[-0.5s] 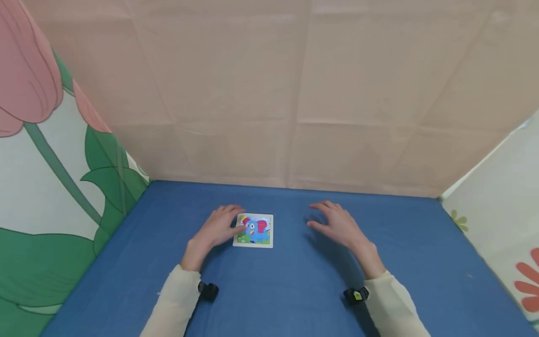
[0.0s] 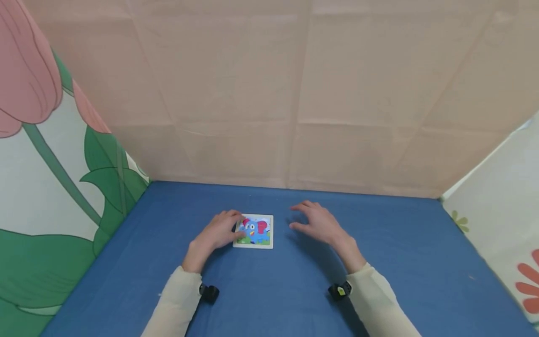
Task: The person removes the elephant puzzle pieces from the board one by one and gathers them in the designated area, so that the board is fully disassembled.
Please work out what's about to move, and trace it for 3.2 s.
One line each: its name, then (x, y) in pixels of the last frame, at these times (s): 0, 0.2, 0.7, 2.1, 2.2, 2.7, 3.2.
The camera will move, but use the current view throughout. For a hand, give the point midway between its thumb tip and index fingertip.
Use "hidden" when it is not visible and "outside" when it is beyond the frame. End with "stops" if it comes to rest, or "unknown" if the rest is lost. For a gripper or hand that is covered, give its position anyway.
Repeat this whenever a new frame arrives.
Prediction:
right hand: (300, 218) (295, 218) (284, 219) (273, 218) stops

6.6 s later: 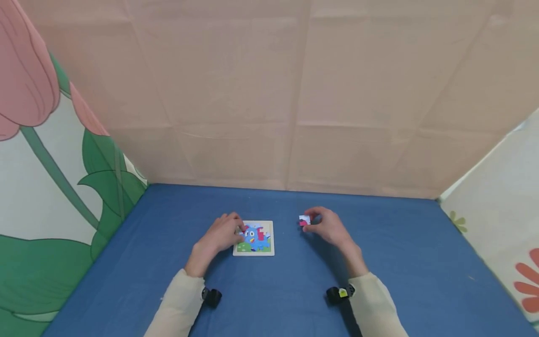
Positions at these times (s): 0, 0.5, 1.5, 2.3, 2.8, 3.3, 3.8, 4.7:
white and red corner puzzle piece: (304, 221) (316, 222) (326, 225) stops
right hand: (314, 221) (326, 222) (337, 227) (335, 222) (322, 220) (306, 221) (291, 224) (277, 226)

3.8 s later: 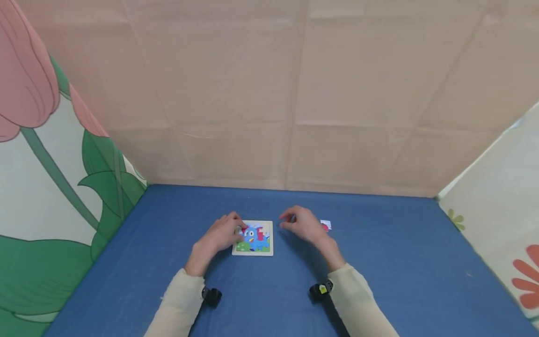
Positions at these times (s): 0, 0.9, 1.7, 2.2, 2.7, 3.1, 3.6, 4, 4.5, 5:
white and blue edge puzzle piece: (253, 227) (253, 227) (253, 227) (254, 227) (254, 226) (254, 225) (254, 226) (253, 226) (255, 221) (267, 220)
right hand: (290, 223) (276, 225) (271, 227) (271, 227) (271, 227) (270, 226) (269, 224) (268, 225) (270, 222) (282, 222)

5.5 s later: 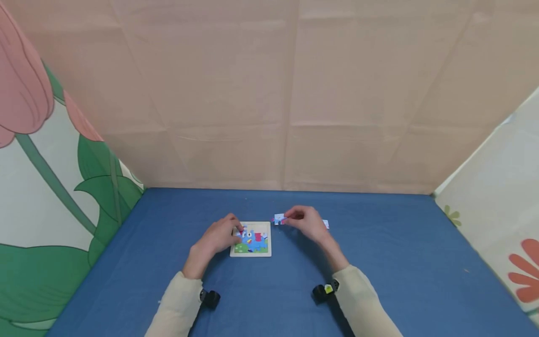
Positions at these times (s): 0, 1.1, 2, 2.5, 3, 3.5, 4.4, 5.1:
white and blue edge puzzle piece: (280, 219) (301, 218) (304, 222) stops
right hand: (294, 219) (317, 217) (321, 222) (321, 222) (319, 221) (310, 221) (286, 223) (269, 226)

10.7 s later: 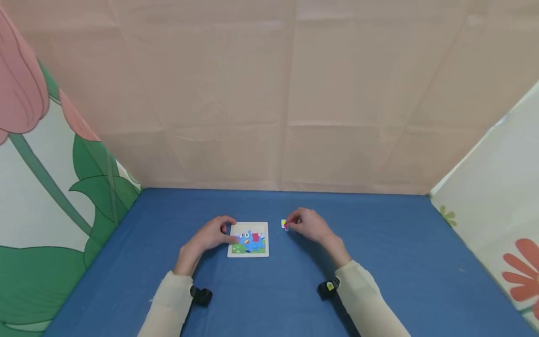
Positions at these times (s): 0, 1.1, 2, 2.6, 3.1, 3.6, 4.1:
right hand: (297, 225) (275, 233) (271, 239) (272, 240) (272, 240) (272, 238) (274, 234)

